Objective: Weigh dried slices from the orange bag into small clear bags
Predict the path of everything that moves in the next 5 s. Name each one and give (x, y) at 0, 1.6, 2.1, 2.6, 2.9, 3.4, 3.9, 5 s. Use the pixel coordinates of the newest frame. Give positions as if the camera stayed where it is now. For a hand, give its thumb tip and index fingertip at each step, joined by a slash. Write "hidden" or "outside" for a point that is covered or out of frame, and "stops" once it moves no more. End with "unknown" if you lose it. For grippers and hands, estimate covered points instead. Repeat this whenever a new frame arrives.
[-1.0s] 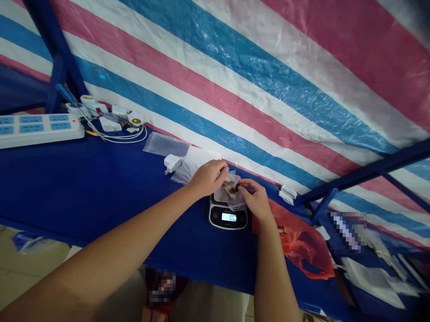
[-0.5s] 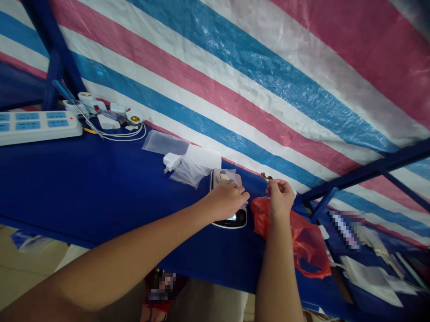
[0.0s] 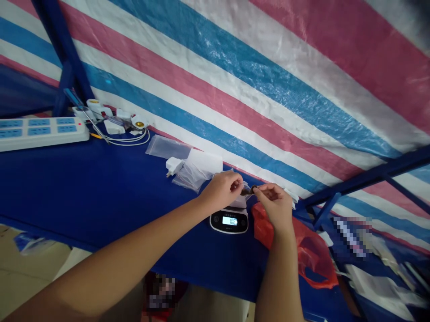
small clear bag of dried slices: (239, 191) (239, 191) (239, 191) (239, 191) (239, 191) (233, 184) stops
right hand: (255, 190)/(260, 190) (267, 194)/(261, 194) (268, 193)/(261, 193) (269, 195)/(261, 196) (261, 194)/(257, 191) (254, 184)/(248, 185) (252, 183)/(252, 179) (266, 187)/(262, 193)

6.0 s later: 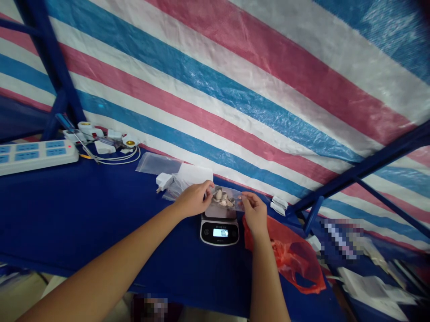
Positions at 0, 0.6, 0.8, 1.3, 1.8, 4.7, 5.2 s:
small clear bag of dried slices: (225, 198) (226, 195) (226, 195) (94, 153) stops
left hand: (211, 195)/(214, 189) (211, 187)/(213, 183) (211, 188)/(213, 183) (206, 182)/(204, 177) (205, 181)/(203, 177) unknown
right hand: (242, 195)/(242, 195) (246, 194)/(244, 192) (246, 194)/(244, 192) (263, 195)/(255, 200) (259, 195)/(253, 201) (130, 151)/(137, 158) unknown

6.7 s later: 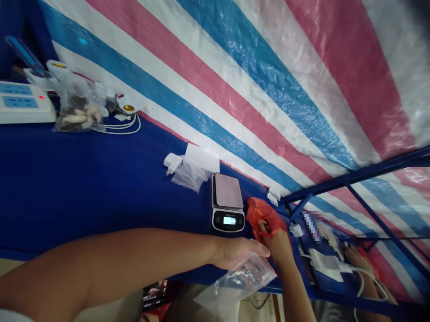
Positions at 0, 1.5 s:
orange plastic bag: (263, 217) (275, 225)
left hand: (268, 257)/(270, 260) (269, 246)/(265, 251)
right hand: (261, 228)/(260, 226) (277, 213)/(278, 215)

